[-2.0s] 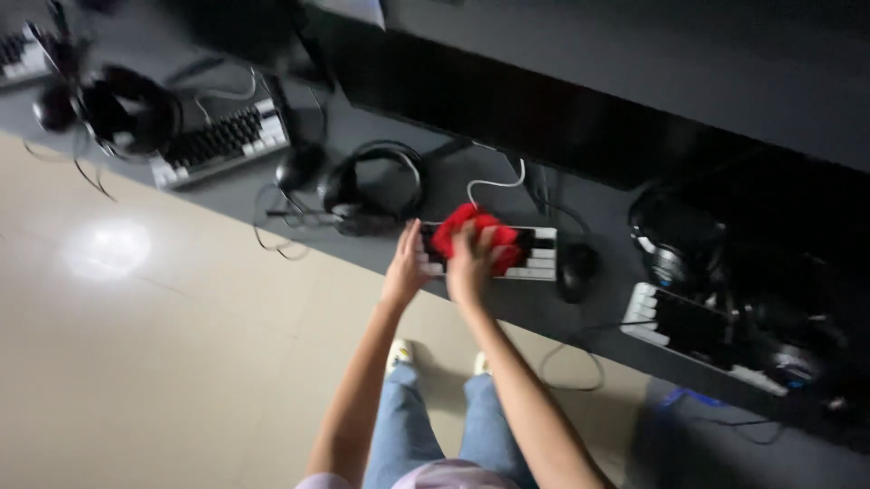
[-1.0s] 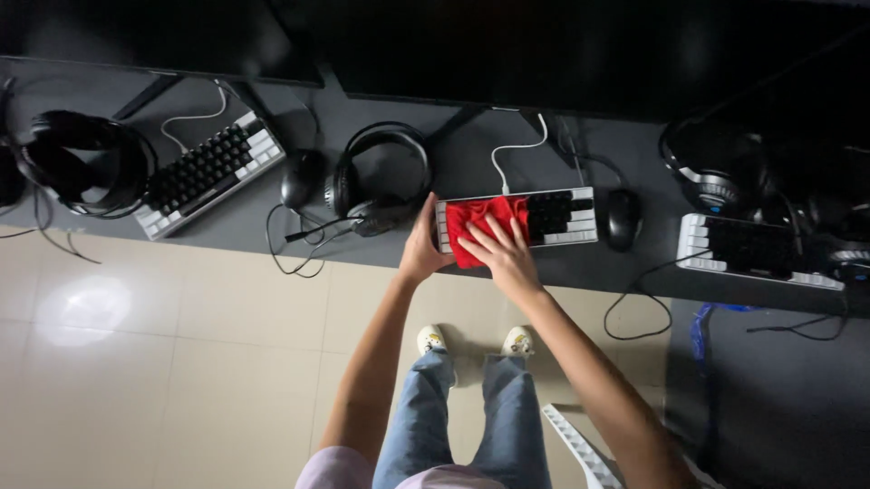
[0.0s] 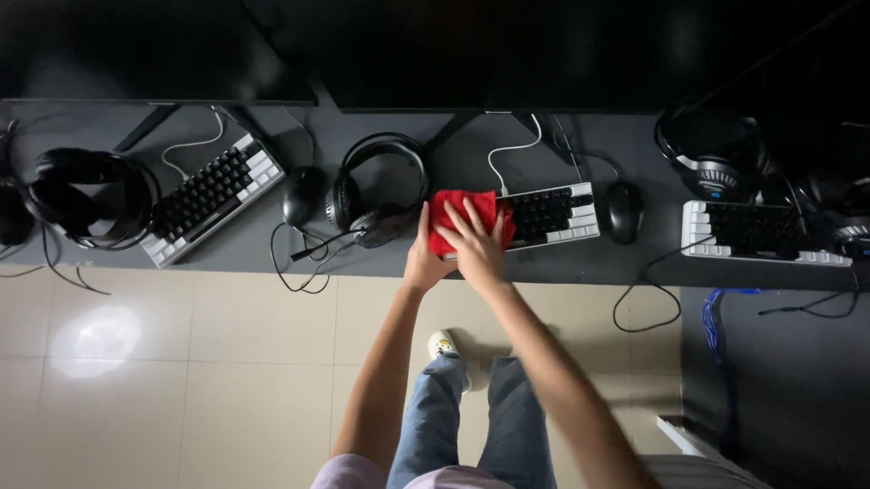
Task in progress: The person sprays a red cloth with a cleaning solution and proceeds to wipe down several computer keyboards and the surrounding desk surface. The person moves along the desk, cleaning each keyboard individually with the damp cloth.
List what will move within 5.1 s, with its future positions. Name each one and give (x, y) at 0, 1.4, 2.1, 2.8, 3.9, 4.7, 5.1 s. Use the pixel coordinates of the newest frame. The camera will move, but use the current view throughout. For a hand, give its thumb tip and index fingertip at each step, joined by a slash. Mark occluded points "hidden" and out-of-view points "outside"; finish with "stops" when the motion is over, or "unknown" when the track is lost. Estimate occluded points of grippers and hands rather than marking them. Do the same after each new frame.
red cloth: (469, 221) (580, 222) (580, 209) (559, 219) (323, 345) (299, 234) (264, 178)
black wired mouse: (302, 196) (302, 196) (302, 196) (302, 196) (302, 196) (287, 203) (284, 208)
black headset with microphone: (378, 189) (378, 189) (378, 189) (378, 189) (378, 189) (358, 190) (358, 180)
left hand: (464, 261)/(423, 203) (468, 259)/(435, 205) (468, 260)/(432, 206) (469, 261)/(433, 216) (295, 334)/(287, 307) (265, 237)/(246, 208) (268, 239)/(252, 207)
right hand: (461, 243)/(438, 224) (568, 246)/(568, 213) (562, 232)/(569, 195) (556, 235)/(539, 212) (339, 303)/(325, 305) (290, 226)/(315, 203) (269, 198)/(281, 174)

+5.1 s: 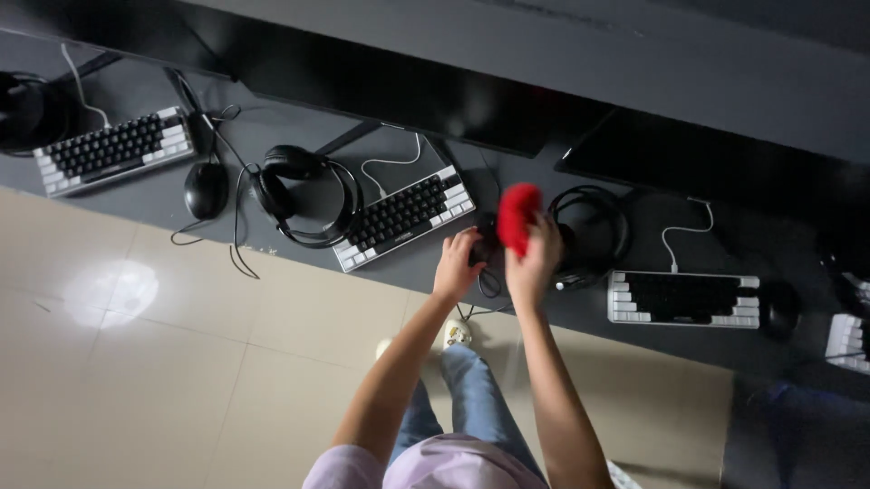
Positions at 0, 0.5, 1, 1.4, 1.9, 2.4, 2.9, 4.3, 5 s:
red cloth: (519, 217) (489, 217) (492, 233) (499, 225) (472, 270) (455, 247) (344, 231) (345, 253) (395, 230)
black and white keyboard: (404, 219) (404, 219) (404, 219) (404, 219) (404, 219) (407, 211) (407, 207) (392, 212) (386, 212)
black wired mouse: (485, 238) (471, 243) (474, 249) (470, 247) (492, 229) stops
left hand: (482, 267)/(481, 236) (481, 260)/(466, 232) (481, 259)/(473, 239) (473, 259)/(474, 232) (440, 273)/(450, 245) (362, 261)/(346, 196) (353, 259)/(310, 203) (338, 256)/(305, 210) (345, 266)/(306, 206)
right hand: (517, 235)/(540, 218) (490, 217)/(479, 214) (490, 249)/(484, 231) (482, 240)/(484, 218) (460, 282)/(457, 265) (461, 246)/(478, 231) (335, 249)/(321, 235) (342, 276)/(321, 255) (397, 240)/(385, 225)

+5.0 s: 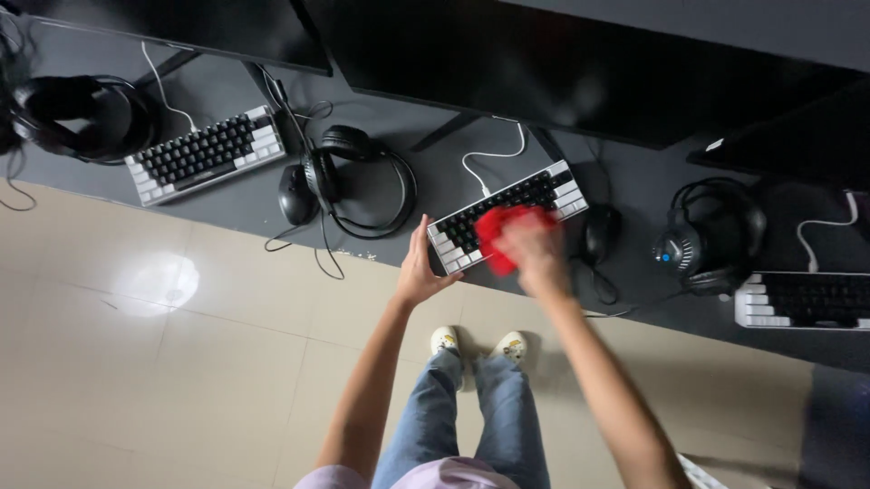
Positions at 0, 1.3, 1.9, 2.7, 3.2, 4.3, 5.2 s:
red cloth: (515, 236) (537, 217) (533, 205) (463, 259) (422, 324) (273, 250) (280, 164)
left hand: (459, 275)/(421, 214) (462, 271)/(430, 212) (460, 270)/(430, 213) (462, 275)/(418, 230) (398, 314)/(399, 296) (255, 255)/(249, 236) (283, 216)/(262, 173)
right hand: (515, 247)/(506, 232) (527, 237)/(515, 216) (523, 220)/(511, 203) (462, 275)/(445, 256) (435, 302)/(422, 291) (282, 244)/(278, 243) (288, 175)/(284, 162)

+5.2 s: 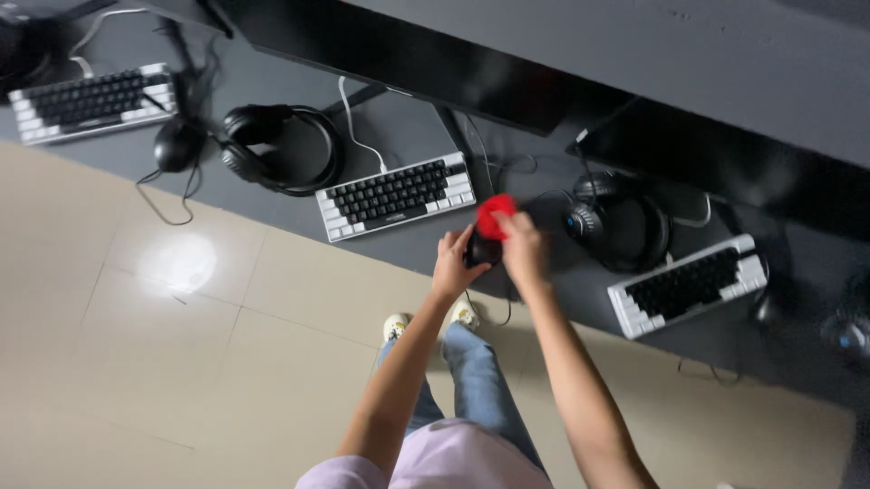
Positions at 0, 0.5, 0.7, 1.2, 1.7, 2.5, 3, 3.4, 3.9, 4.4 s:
red cloth: (498, 217) (498, 215) (489, 246) (490, 243) (482, 273) (433, 179) (460, 171) (455, 177) (435, 188) (367, 191)
black wired mouse: (483, 247) (474, 245) (483, 236) (481, 237) (490, 230) stops
left hand: (487, 266)/(472, 222) (481, 267)/(464, 232) (479, 266)/(463, 236) (472, 268)/(458, 229) (464, 288)/(478, 236) (380, 224)/(344, 180) (380, 222)/(346, 180) (382, 222)/(346, 181) (359, 232)/(318, 197) (343, 232)/(312, 203)
right hand: (508, 230)/(500, 216) (490, 223)/(481, 213) (483, 262)/(471, 242) (477, 261)/(471, 243) (466, 293)/(455, 275) (439, 173)/(443, 169) (464, 176)/(455, 152) (462, 185)/(450, 160) (433, 175)/(444, 183) (363, 180)/(375, 187)

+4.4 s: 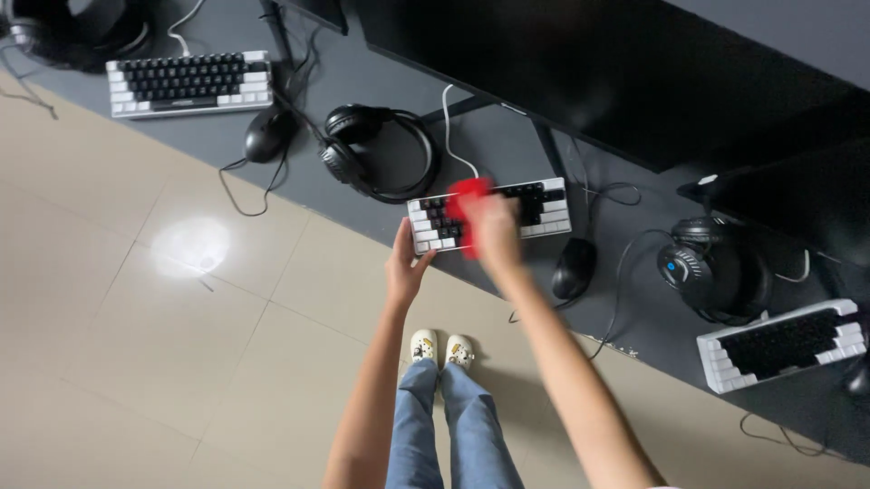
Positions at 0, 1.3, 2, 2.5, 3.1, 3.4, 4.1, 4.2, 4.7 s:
red cloth: (472, 213) (421, 220) (474, 210) (566, 197) (477, 224) (377, 258) (258, 155) (269, 153) (233, 118)
black headset with microphone: (381, 152) (381, 152) (381, 152) (381, 152) (381, 152) (381, 152) (381, 152) (374, 142) (362, 131)
left hand: (433, 251)/(405, 218) (422, 270)/(392, 221) (429, 246)/(410, 217) (434, 249)/(413, 218) (434, 255)/(416, 221) (366, 260)/(371, 241) (265, 165)/(240, 111) (266, 164)/(249, 112) (255, 154)/(243, 109)
right hand: (472, 202)/(479, 210) (430, 217)/(414, 204) (472, 213)/(480, 206) (562, 195)/(563, 179) (476, 227)/(477, 206) (369, 258)/(369, 235) (267, 165)/(255, 137) (275, 161)/(269, 134) (243, 139)/(227, 111)

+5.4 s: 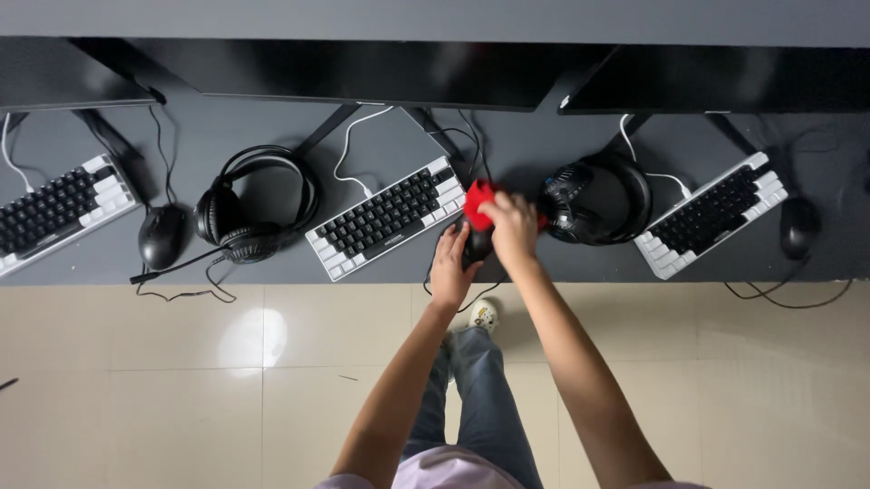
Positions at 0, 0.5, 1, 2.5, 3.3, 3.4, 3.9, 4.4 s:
red cloth: (492, 208) (487, 237) (490, 269) (439, 167) (330, 232) (326, 235) (306, 241) (408, 188)
left hand: (479, 264)/(466, 224) (481, 265)/(447, 216) (479, 297)/(466, 233) (369, 260)/(312, 246) (343, 274)/(290, 255) (341, 274)/(287, 255) (351, 279)/(292, 259) (360, 286)/(295, 260)
right hand: (495, 216)/(481, 209) (489, 253)/(474, 242) (480, 286)/(467, 278) (435, 171)/(438, 156) (330, 239)/(312, 221) (328, 248)/(305, 232) (312, 247)/(290, 234) (406, 177)/(411, 172)

